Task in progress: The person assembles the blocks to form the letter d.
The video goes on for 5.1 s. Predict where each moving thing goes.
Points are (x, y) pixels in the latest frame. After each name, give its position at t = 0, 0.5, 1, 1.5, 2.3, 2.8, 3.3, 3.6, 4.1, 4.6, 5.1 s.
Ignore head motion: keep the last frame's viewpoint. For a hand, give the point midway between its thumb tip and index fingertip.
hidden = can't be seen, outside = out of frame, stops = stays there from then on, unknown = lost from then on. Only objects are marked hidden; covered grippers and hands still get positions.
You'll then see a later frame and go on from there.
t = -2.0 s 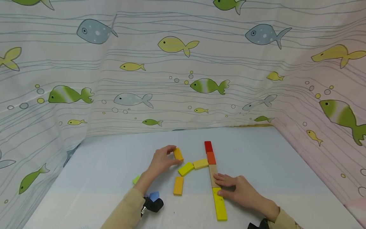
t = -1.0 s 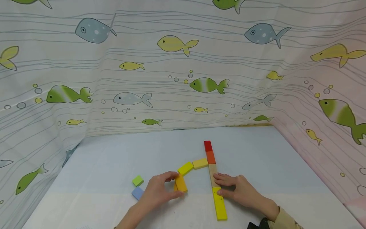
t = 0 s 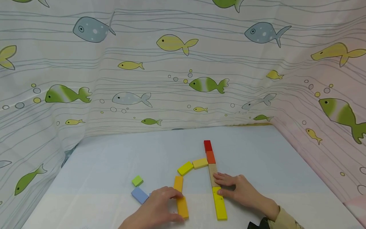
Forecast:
blue rectangular block: (140, 195) (140, 195) (140, 195) (140, 195) (140, 195) (140, 195) (140, 196) (140, 195) (140, 197) (145, 197) (157, 201)
left hand: (182, 210) (178, 211) (176, 211) (176, 210) (171, 206) (146, 195) (138, 196) (136, 196) (135, 198) (141, 197) (153, 200)

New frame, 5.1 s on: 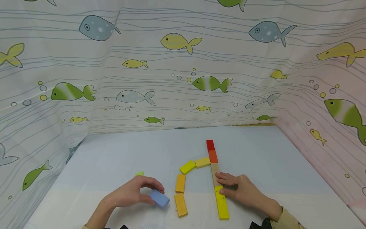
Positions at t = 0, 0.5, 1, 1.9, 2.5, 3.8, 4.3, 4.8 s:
blue rectangular block: (160, 198) (180, 206) (193, 216) (196, 221) stops
left hand: (156, 198) (176, 207) (190, 217) (196, 221) (196, 220) (146, 175) (134, 177) (136, 176)

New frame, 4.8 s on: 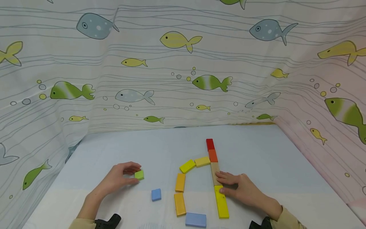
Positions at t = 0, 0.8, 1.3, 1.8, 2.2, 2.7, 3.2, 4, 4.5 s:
small green square block: (139, 175) (139, 175) (144, 175) (156, 176) (168, 181) (193, 199) (211, 217) (214, 223) (214, 223)
left hand: (136, 175) (136, 175) (141, 175) (153, 177) (166, 183) (191, 201) (210, 218) (214, 225) (215, 225)

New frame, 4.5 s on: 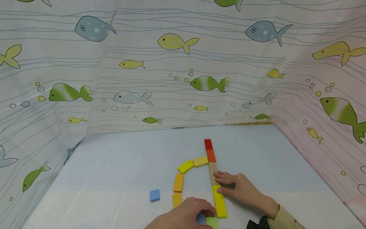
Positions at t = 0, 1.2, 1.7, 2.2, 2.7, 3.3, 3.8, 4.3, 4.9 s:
small blue square block: (155, 195) (155, 195) (155, 195) (155, 195) (155, 195) (155, 195) (154, 195) (159, 197) (181, 201)
left hand: (212, 224) (191, 205) (169, 194) (153, 194) (151, 194) (151, 194) (151, 195) (156, 197) (178, 202)

